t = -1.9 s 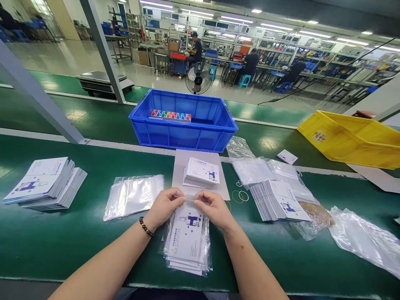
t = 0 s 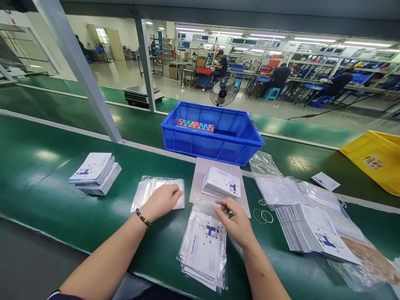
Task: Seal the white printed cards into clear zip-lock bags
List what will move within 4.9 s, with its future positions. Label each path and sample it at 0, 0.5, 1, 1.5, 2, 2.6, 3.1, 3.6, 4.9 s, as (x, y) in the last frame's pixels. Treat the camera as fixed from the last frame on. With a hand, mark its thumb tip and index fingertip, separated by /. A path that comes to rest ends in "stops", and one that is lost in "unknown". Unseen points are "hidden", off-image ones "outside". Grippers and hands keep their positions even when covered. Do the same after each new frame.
clear zip-lock bag: (156, 192) (163, 193) (207, 237) (209, 241) (210, 238) (206, 242) (204, 243) (208, 237) (207, 232)
white printed card: (224, 182) (224, 182) (224, 182) (224, 182) (224, 182) (223, 181) (222, 202) (208, 242) (207, 237)
left hand: (182, 194)/(180, 201) (177, 202)/(173, 208) (212, 198)/(205, 209) (214, 210)/(201, 217) (204, 204)/(203, 201) (201, 211)/(196, 215) (205, 211)/(203, 216) (210, 209)/(209, 205) (204, 202)/(201, 205)
right hand: (217, 208)/(215, 207) (209, 210)/(205, 204) (211, 210)/(205, 200) (215, 205)/(212, 209) (210, 210)/(207, 213) (229, 194)/(230, 185) (240, 195)/(239, 189) (216, 214)/(215, 213) (217, 207)/(219, 214)

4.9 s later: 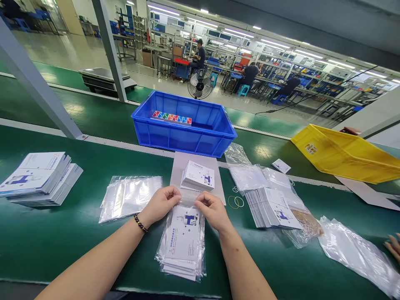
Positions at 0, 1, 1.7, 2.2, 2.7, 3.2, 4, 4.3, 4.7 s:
clear zip-lock bag: (130, 197) (130, 197) (177, 228) (184, 234) (186, 238) (181, 234) (179, 238) (181, 231) (181, 236)
white printed card: (200, 173) (200, 173) (200, 173) (200, 173) (200, 173) (200, 173) (205, 180) (187, 219) (181, 241)
left hand: (182, 197)/(179, 201) (172, 190)/(171, 196) (168, 203)/(163, 210) (188, 195)/(181, 205) (187, 200)/(178, 209) (178, 204)/(172, 208) (182, 207)/(180, 214) (185, 204)/(182, 211) (187, 204)/(185, 203)
right hand: (195, 201)/(197, 207) (194, 204)/(193, 207) (182, 207)/(179, 194) (187, 204)/(183, 199) (187, 198)/(187, 195) (187, 211)/(191, 217) (222, 183)/(222, 177) (201, 197)/(198, 198) (193, 207)/(189, 203)

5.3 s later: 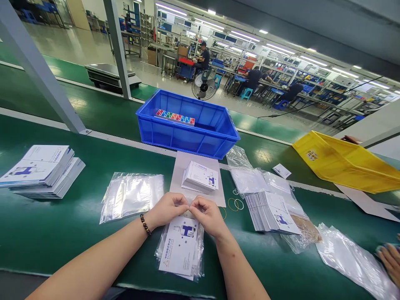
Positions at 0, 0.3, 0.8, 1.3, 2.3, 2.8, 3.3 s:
clear zip-lock bag: (181, 240) (184, 230) (182, 232) (182, 232) hidden hidden hidden
white printed card: (180, 245) (184, 232) (182, 233) (182, 233) hidden hidden hidden
clear zip-lock bag: (132, 195) (132, 195) (132, 195) (140, 194) (167, 230) (176, 232) (185, 231)
left hand: (189, 207)/(186, 212) (166, 180)/(164, 183) (153, 193)/(153, 185) (169, 187)/(167, 184) (190, 207)/(181, 213) (186, 204)/(189, 199) (178, 203)/(176, 208)
right hand: (190, 206)/(192, 213) (196, 200)/(194, 199) (198, 197)/(195, 201) (187, 203)/(185, 202) unknown

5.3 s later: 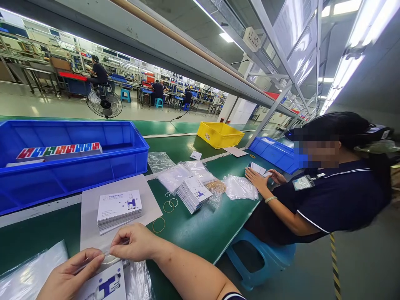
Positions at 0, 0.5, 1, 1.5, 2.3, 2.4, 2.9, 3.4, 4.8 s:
clear zip-lock bag: (105, 279) (104, 290) (108, 291) hidden hidden hidden hidden hidden hidden
white printed card: (105, 287) (105, 297) (108, 294) hidden hidden hidden hidden hidden hidden
clear zip-lock bag: (31, 276) (31, 276) outside (104, 294) (108, 295) (105, 294) outside (108, 294) (107, 293)
white printed card: (119, 205) (119, 205) (119, 205) (119, 205) (119, 205) (119, 205) (119, 205) (122, 202) (105, 299)
left hand: (106, 254)/(101, 257) (68, 258)/(60, 269) (46, 274)/(31, 296) (92, 245)/(91, 266) (104, 254)/(89, 279) (100, 251)/(87, 276) (86, 266)/(84, 273) (86, 269)/(86, 277) (93, 251)/(91, 256)
right hand: (109, 253)/(109, 254) (113, 246)/(112, 250) (110, 243)/(107, 244) (107, 251)/(94, 245) (113, 239)/(112, 251) (108, 242)/(107, 246) (107, 259)/(115, 264) (138, 204)/(139, 195) (113, 242)/(116, 247)

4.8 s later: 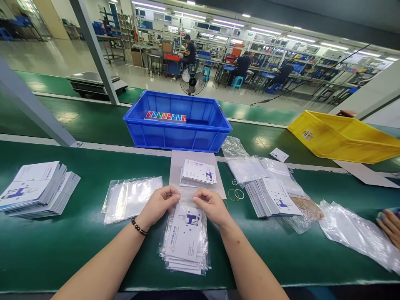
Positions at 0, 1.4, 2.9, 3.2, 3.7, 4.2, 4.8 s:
clear zip-lock bag: (132, 198) (133, 197) (182, 231) (183, 232) (187, 234) (182, 229) (187, 230)
left hand: (182, 196)/(179, 198) (148, 197)/(151, 196) (182, 190)/(178, 204) (183, 194)/(177, 205) (185, 202)/(174, 210) (176, 198)/(178, 195) (178, 206)/(176, 211)
right hand: (193, 198)/(194, 203) (195, 194)/(191, 193) (185, 201)/(177, 194) (182, 201)/(178, 199) (192, 193)/(188, 201) (187, 202)/(184, 208) (218, 176)/(223, 169)

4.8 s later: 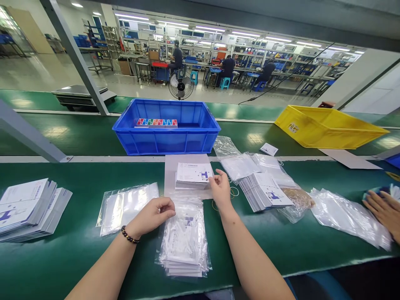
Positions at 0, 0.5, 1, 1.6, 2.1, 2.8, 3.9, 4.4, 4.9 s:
white printed card: (194, 172) (191, 195) (176, 245) (181, 238) (180, 237) (181, 245) hidden hidden hidden
stack of bagged cards: (184, 252) (184, 252) (184, 252) (184, 252) (184, 252) (184, 252) outside (189, 241) (191, 243)
left hand: (173, 210)/(172, 215) (176, 207)/(176, 211) (180, 203)/(179, 204) (180, 203)/(178, 204) (177, 200)/(174, 205) (182, 206)/(180, 206) outside (179, 251)/(177, 227) (180, 247)/(177, 223)
right hand: (211, 176)/(215, 169) (207, 182)/(205, 181) (186, 210)/(187, 213) (188, 202)/(190, 205) (189, 202)/(191, 206) (188, 205)/(187, 208) (190, 254)/(188, 225) (198, 253)/(197, 219) (216, 288)/(214, 207)

